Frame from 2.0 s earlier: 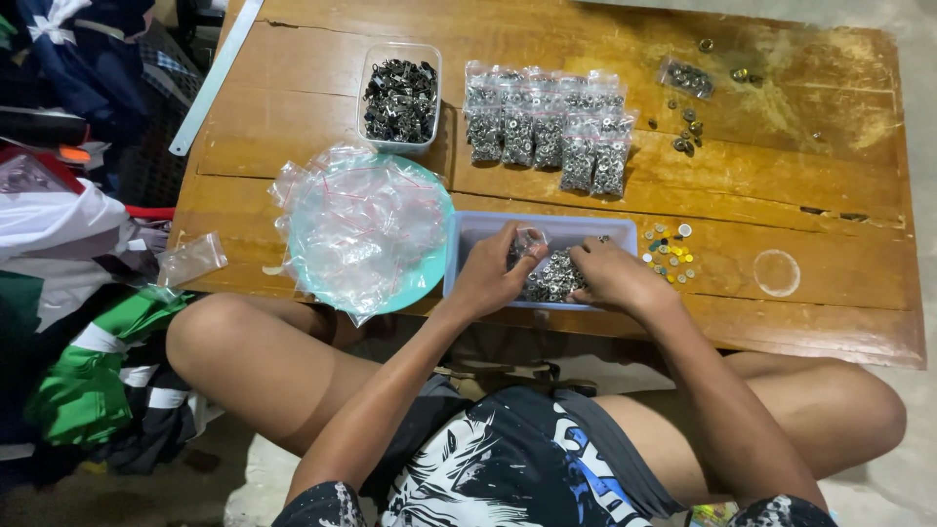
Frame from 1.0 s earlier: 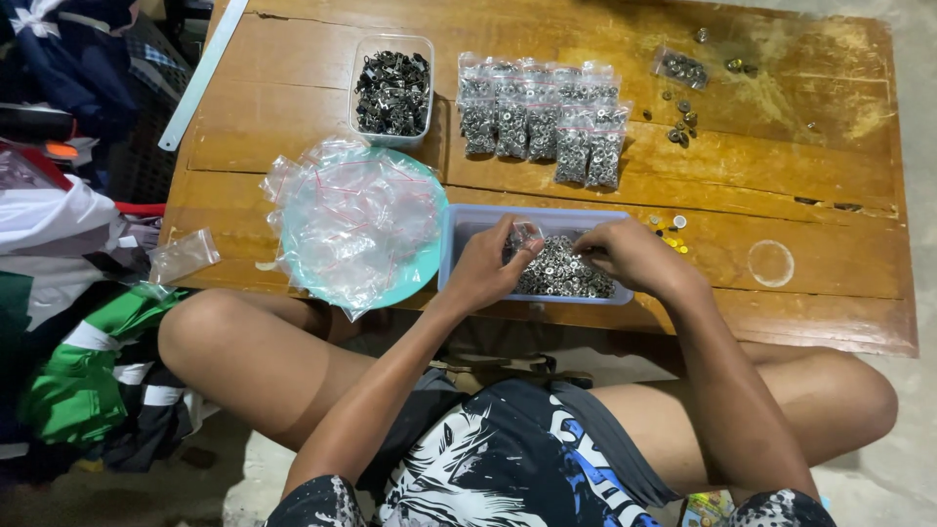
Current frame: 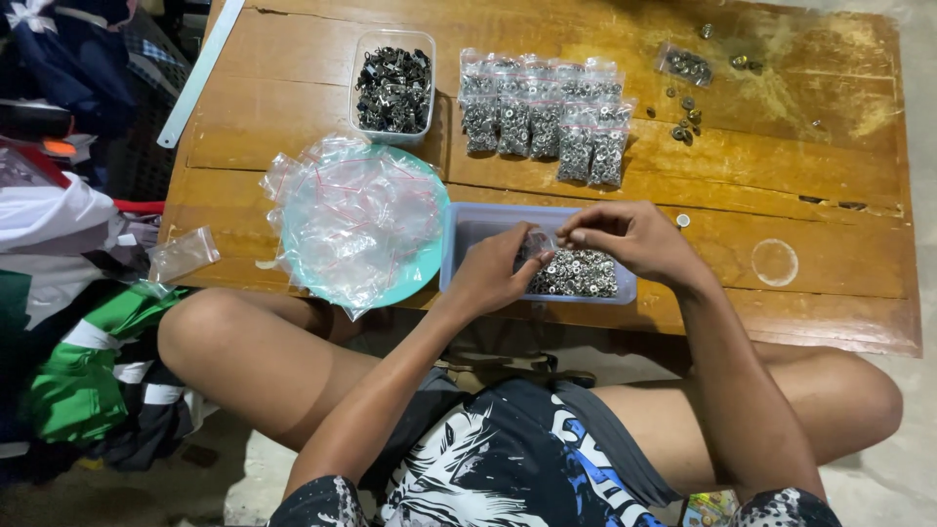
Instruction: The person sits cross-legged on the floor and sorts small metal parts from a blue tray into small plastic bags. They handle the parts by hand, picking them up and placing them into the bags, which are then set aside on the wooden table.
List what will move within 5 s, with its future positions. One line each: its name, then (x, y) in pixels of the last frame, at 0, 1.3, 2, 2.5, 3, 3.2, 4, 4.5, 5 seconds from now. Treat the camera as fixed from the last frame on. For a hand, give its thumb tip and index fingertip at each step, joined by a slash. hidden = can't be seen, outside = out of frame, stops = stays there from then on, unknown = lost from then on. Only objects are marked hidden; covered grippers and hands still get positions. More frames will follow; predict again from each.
small clear zip bag of metal parts: (536, 246) (534, 248) (538, 249) (536, 251) (514, 238) (516, 239) (538, 247) stops
left hand: (547, 259)/(539, 235) (546, 257)/(539, 241) (548, 262)/(538, 247) (550, 264)/(536, 246) (541, 240)/(531, 223) (546, 242)/(535, 224) (544, 268)/(541, 234) stops
right hand: (572, 242)/(562, 231) (573, 270)/(560, 267) (573, 246)/(561, 233) (575, 222)/(566, 204) (538, 282)/(538, 254) (557, 278)/(548, 272) (575, 243)/(563, 229) (565, 242)/(550, 225) (580, 236)/(567, 225)

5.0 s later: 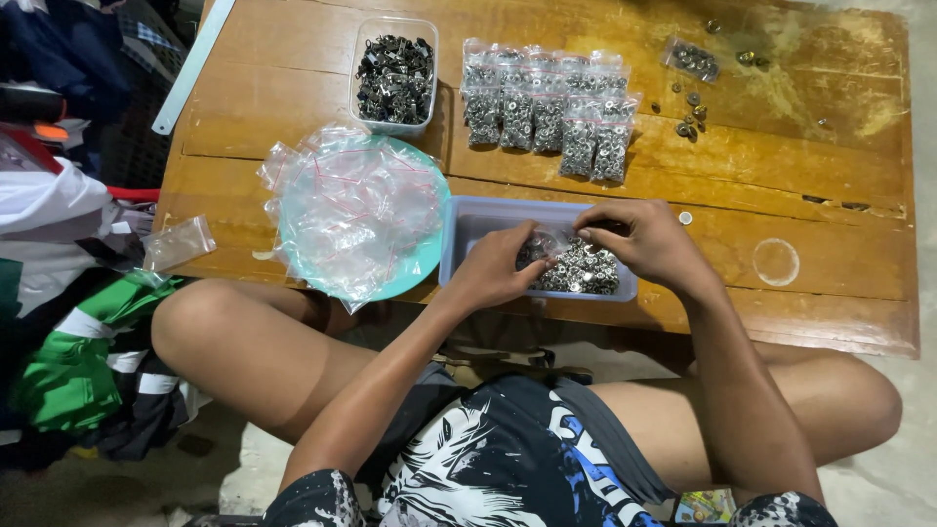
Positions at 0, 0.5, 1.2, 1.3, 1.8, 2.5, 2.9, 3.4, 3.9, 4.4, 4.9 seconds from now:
small clear zip bag of metal parts: (542, 247) (524, 233) (529, 236) (529, 236) (545, 250) (538, 247) (517, 232) (511, 228) (514, 231) stops
left hand: (546, 268)/(542, 234) (550, 239)/(535, 231) (547, 241)/(536, 231) (549, 241)/(536, 231) (554, 260)/(545, 238) (554, 261)/(543, 239) (546, 243)/(528, 221) (538, 231)/(523, 220) (542, 235)/(526, 222) (544, 237)/(529, 224) (547, 241)/(531, 226)
right hand: (584, 231)/(571, 220) (580, 248)/(568, 240) (579, 258)/(564, 257) (579, 258)/(565, 252) (574, 242)/(562, 226) (583, 237)/(569, 224) (552, 252)/(544, 240) (549, 268)/(537, 265) (583, 268)/(569, 282) (572, 265)/(566, 246) (604, 258)/(586, 257)

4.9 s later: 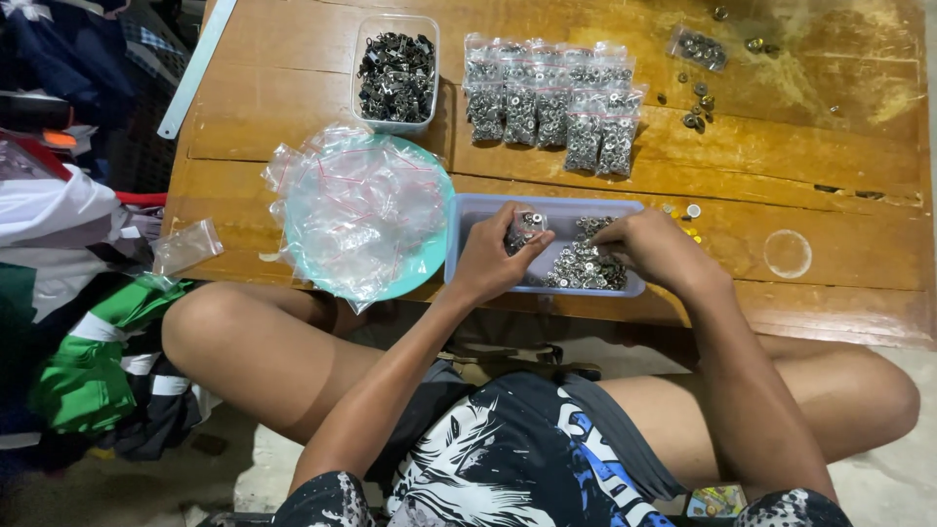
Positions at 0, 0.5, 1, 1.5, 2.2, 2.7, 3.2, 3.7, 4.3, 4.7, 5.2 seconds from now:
small clear zip bag of metal parts: (526, 230) (533, 237) (543, 247) (543, 249) (543, 251) (550, 246) (551, 246) (551, 250) (549, 132) (552, 130) (553, 140)
left hand: (553, 238)/(536, 223) (560, 248)/(546, 226) (560, 267)/(546, 243) (558, 274)/(557, 242) (558, 268)/(563, 231) (561, 267)/(565, 236) (560, 265)/(561, 237) (552, 267)/(553, 256) (549, 238)/(552, 235) (553, 240)/(560, 235) (400, 196)/(379, 168)
right hand: (611, 253)/(593, 253) (597, 241)/(584, 230) (583, 241)/(557, 226) (579, 234)/(558, 226) (572, 248)/(558, 233) (576, 239)/(563, 225) (569, 233)/(557, 220) (552, 237)/(548, 228) (548, 116)/(548, 110) (567, 101)/(561, 87) (622, 235)/(609, 209)

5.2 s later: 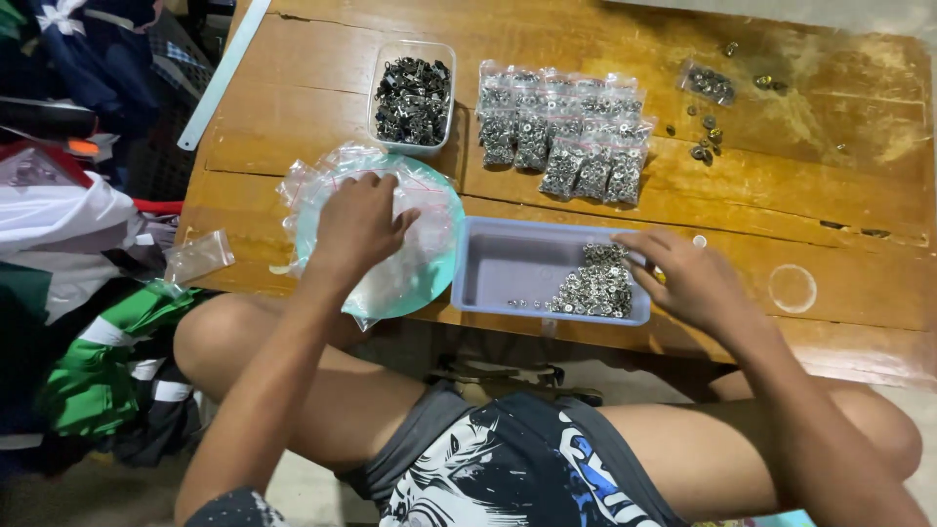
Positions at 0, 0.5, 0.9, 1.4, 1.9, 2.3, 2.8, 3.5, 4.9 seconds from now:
small clear zip bag: hidden hidden (442, 202) (536, 279) (541, 296) (535, 290) (538, 292) (540, 294) (536, 281)
left hand: (411, 217)/(391, 189) (416, 196)/(398, 156) (455, 209)/(458, 162) (544, 289)/(556, 252) (550, 311)/(565, 269) (554, 315)/(561, 268) (557, 319)/(560, 279) (555, 322)/(563, 287) (545, 299)/(542, 258)
right hand: (628, 266)/(616, 239) (612, 271)/(596, 249) (601, 273)/(585, 258) (573, 293)/(555, 278) (565, 298)/(548, 285) (563, 298)/(555, 287) (560, 324)/(549, 323) (552, 327)/(543, 314) (599, 284)/(591, 273)

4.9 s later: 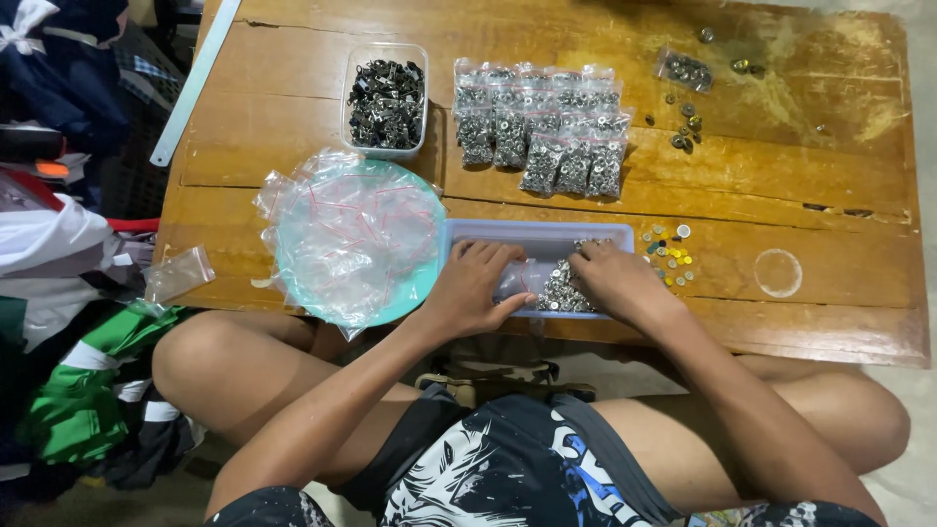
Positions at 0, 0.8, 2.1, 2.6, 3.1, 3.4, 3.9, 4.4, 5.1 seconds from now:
right hand: (585, 279)/(577, 269) (565, 275)/(554, 265) (570, 298)/(559, 287) (582, 279)/(563, 270) (556, 282)/(539, 261) (560, 274)/(540, 254) (565, 276)/(555, 269) (586, 281)/(566, 275) (556, 277)/(542, 265)

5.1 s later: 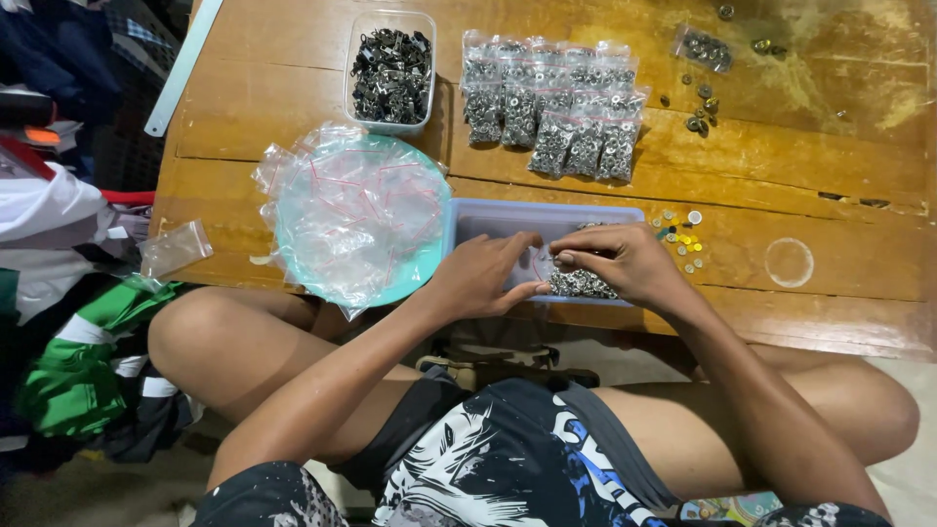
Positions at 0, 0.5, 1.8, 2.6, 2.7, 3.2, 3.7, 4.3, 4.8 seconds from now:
right hand: (566, 259)/(552, 247) (569, 263)/(551, 248) (584, 255)/(567, 235) (600, 263)/(585, 261) (602, 269)/(594, 263) (580, 272)/(566, 262) (576, 260)/(556, 248) (597, 251)/(572, 241) (594, 269)/(579, 258)

